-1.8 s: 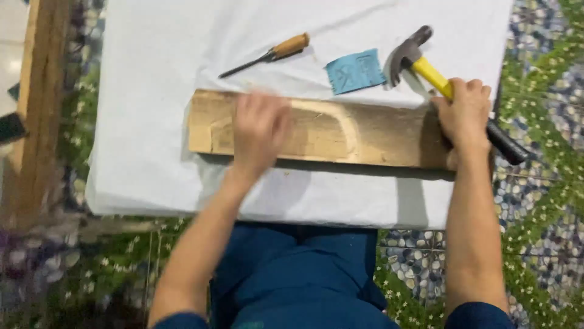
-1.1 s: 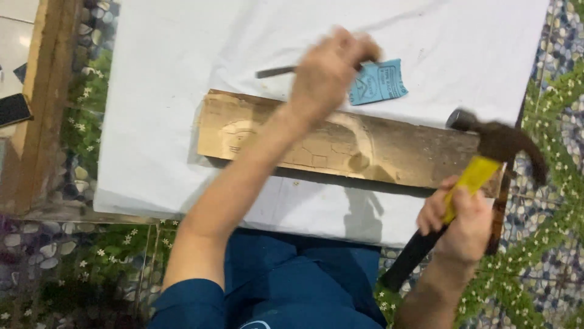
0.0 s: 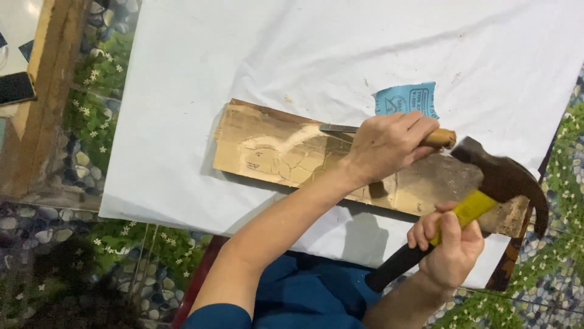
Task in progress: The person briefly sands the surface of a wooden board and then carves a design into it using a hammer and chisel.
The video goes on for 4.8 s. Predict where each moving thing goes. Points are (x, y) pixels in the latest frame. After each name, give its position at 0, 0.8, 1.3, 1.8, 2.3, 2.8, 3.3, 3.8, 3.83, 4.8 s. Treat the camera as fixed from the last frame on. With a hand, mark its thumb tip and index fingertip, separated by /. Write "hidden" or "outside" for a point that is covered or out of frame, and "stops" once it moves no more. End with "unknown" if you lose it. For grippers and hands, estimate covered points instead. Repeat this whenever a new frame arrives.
claw hammer with yellow and black handle: (459, 217) (478, 233) (458, 225) (453, 225) (462, 219) (445, 218) (449, 217) (429, 213) stops
chisel with wooden handle: (391, 133) (403, 145) (397, 143) (395, 143) (402, 146) (402, 146) (397, 143) (391, 141) (391, 143) (387, 141)
left hand: (434, 145)/(429, 128) (448, 160)/(453, 135) (430, 147)/(436, 136) (438, 148)/(432, 142) (421, 149)/(432, 138) (410, 151)/(429, 138) (410, 150)/(424, 132) (409, 145)/(417, 129) (408, 146)/(416, 131) (405, 140)/(413, 130)
right hand: (448, 214)/(442, 207) (471, 228)/(466, 219) (446, 222)/(444, 214) (441, 219)/(436, 216) (449, 214)/(446, 208) (434, 216)/(429, 209) (434, 215)/(432, 208) (418, 211)/(412, 209) (421, 211)/(414, 209) (415, 213)/(412, 204)

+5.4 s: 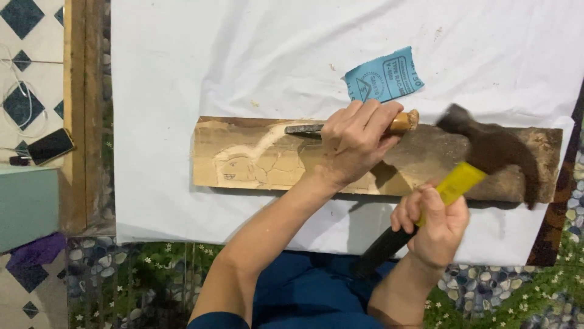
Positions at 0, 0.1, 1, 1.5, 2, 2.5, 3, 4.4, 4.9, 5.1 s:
claw hammer with yellow and black handle: (444, 194) (432, 191) (452, 192) (431, 195) (437, 191) (437, 197) (447, 197) (464, 185) (475, 175) (485, 182)
chisel with wooden handle: (354, 125) (349, 126) (349, 126) (341, 127) (343, 125) (352, 126) (358, 125) (369, 103) stops
left hand: (402, 133)/(395, 107) (397, 125)/(390, 104) (400, 119)/(393, 104) (387, 109)/(382, 102) (384, 119)/(383, 105) (410, 123)/(400, 110) (416, 127)/(410, 98) (408, 104)/(402, 74) (409, 104)/(405, 76) (413, 106)/(411, 76)
right hand: (433, 190)/(425, 186) (419, 191)/(412, 189) (439, 189)/(431, 185) (414, 196)/(406, 189) (420, 188)/(416, 185) (423, 195)/(415, 188) (431, 195)/(425, 187) (445, 184)/(439, 175) (453, 174)/(445, 171) (468, 176)/(460, 177)

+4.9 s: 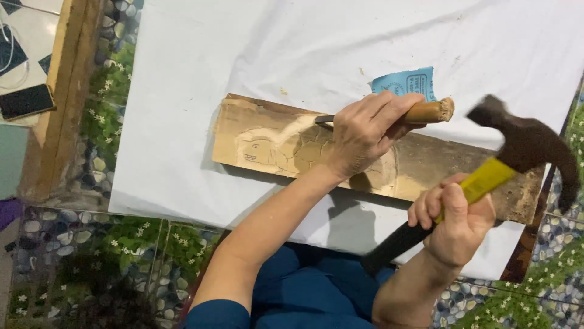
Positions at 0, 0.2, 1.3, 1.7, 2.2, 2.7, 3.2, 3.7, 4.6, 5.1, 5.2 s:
claw hammer with yellow and black handle: (469, 189) (477, 196) (475, 192) (469, 192) (474, 193) (464, 193) (481, 194) (492, 142) (357, 45) (319, 49) (334, 56)
chisel with wooden handle: (383, 115) (386, 117) (391, 117) (390, 119) (393, 120) (387, 121) (370, 80) (307, 50) (283, 94) (281, 82) (284, 83)
left hand: (416, 123)/(421, 97) (418, 125)/(427, 98) (412, 118)/(435, 96) (410, 120)/(433, 97) (409, 122)/(438, 102) (403, 120)/(429, 103) (388, 81)/(396, 62) (326, 42)/(333, 21) (282, 56)/(285, 88) (279, 61)/(285, 73) (276, 60)/(287, 43)
right hand: (450, 187)/(444, 183) (462, 190)/(457, 189) (460, 185)/(457, 184) (454, 188)/(453, 181) (463, 187)/(459, 180) (450, 188)/(449, 182) (466, 192)/(464, 184) (458, 144)/(452, 139) (283, 53)/(295, 39) (245, 53)/(273, 36) (269, 54)/(285, 40)

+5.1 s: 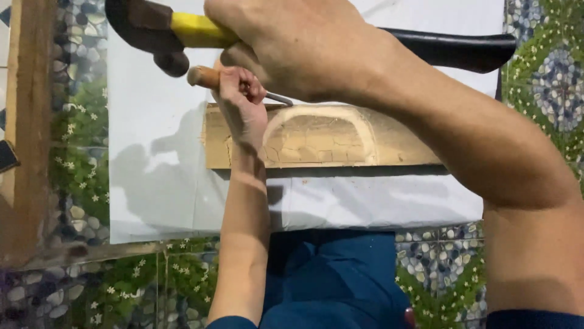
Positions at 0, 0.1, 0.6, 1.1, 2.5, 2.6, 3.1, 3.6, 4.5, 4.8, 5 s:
claw hammer with yellow and black handle: (278, 37) (291, 45) (291, 44) (275, 43) (296, 51) (293, 53) (289, 60) (275, 51) (298, 65) (271, 64) (299, 71)
chisel with wooden handle: (239, 88) (241, 90) (249, 96) (247, 87) (250, 89) (244, 95) (242, 96) (243, 84) (250, 93) (252, 94) (256, 101)
left hand: (233, 68)/(242, 79) (229, 70)/(236, 54) (247, 77)/(249, 88) (249, 68)/(246, 72) (257, 88)/(254, 84) (249, 85)/(247, 88) (239, 77)/(242, 82) (248, 70)/(244, 74) (250, 73)/(234, 63) (258, 84)/(245, 72) (262, 85)/(250, 71)
right hand: (210, 51)/(234, 31) (230, 53)/(242, 38) (217, 71)/(243, 40) (221, 51)/(224, 29) (239, 76)/(237, 34) (242, 68)/(234, 34) (242, 83)/(236, 52) (219, 68)/(221, 35) (242, 74)/(243, 49) (219, 68)/(223, 44) (230, 87)/(245, 58)

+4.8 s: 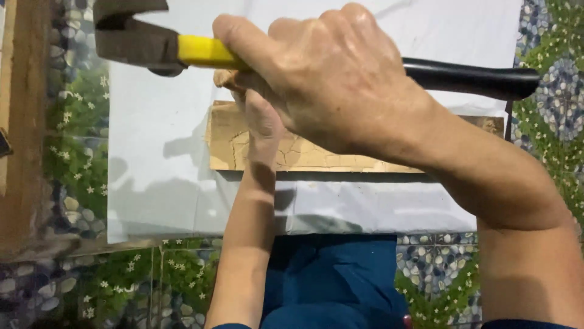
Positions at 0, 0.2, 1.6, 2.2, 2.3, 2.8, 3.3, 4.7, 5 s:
claw hammer with yellow and black handle: (292, 62) (318, 71) (339, 76) (342, 69) (351, 69) (342, 73) (326, 72) (350, 72) (345, 74)
chisel with wooden handle: (259, 91) (264, 98) (273, 98) (278, 92) (282, 94) (282, 94) (280, 93) (280, 90) (276, 92)
left hand: (267, 81)/(254, 68) (271, 82)/(260, 68) (282, 93)/(280, 83) (288, 82)/(289, 87) (291, 82)/(292, 88) (297, 79)/(297, 79) (298, 74)/(301, 72) (276, 58)/(291, 59) (281, 69)/(287, 66)
right hand: (238, 62)/(246, 38) (246, 83)/(264, 53) (285, 76)/(283, 50) (280, 66)/(279, 41) (289, 67)/(290, 39) (270, 76)/(280, 52) (268, 77)/(258, 39) (286, 70)/(287, 39) (280, 72)/(283, 47)

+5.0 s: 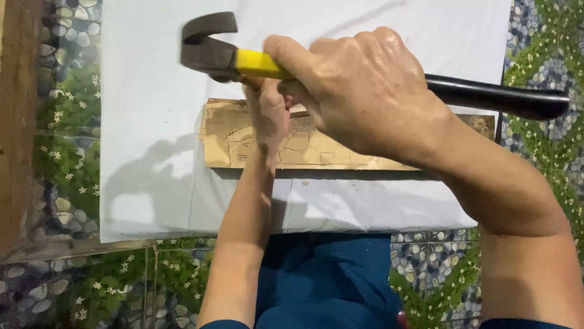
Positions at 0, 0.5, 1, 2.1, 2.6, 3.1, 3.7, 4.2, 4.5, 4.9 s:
claw hammer with yellow and black handle: (347, 77) (348, 72) (336, 74) (342, 80) (332, 79) (356, 87) (332, 79) (344, 84) (328, 79) (337, 78)
left hand: (281, 70)/(287, 67) (284, 70)/(288, 75) (285, 74)/(286, 79) (293, 82)/(291, 81) (292, 76)/(288, 64) (295, 80)/(290, 70) (275, 64)/(279, 68) (287, 73)/(290, 72) (274, 72)/(272, 71) (280, 71)/(279, 74)
right hand: (281, 74)/(284, 49) (280, 70)/(286, 42) (270, 74)/(274, 50) (277, 81)/(281, 55) (267, 80)/(267, 46) (289, 84)/(292, 60) (270, 82)/(264, 41) (284, 82)/(284, 56) (264, 83)/(267, 51) (273, 83)/(273, 54)

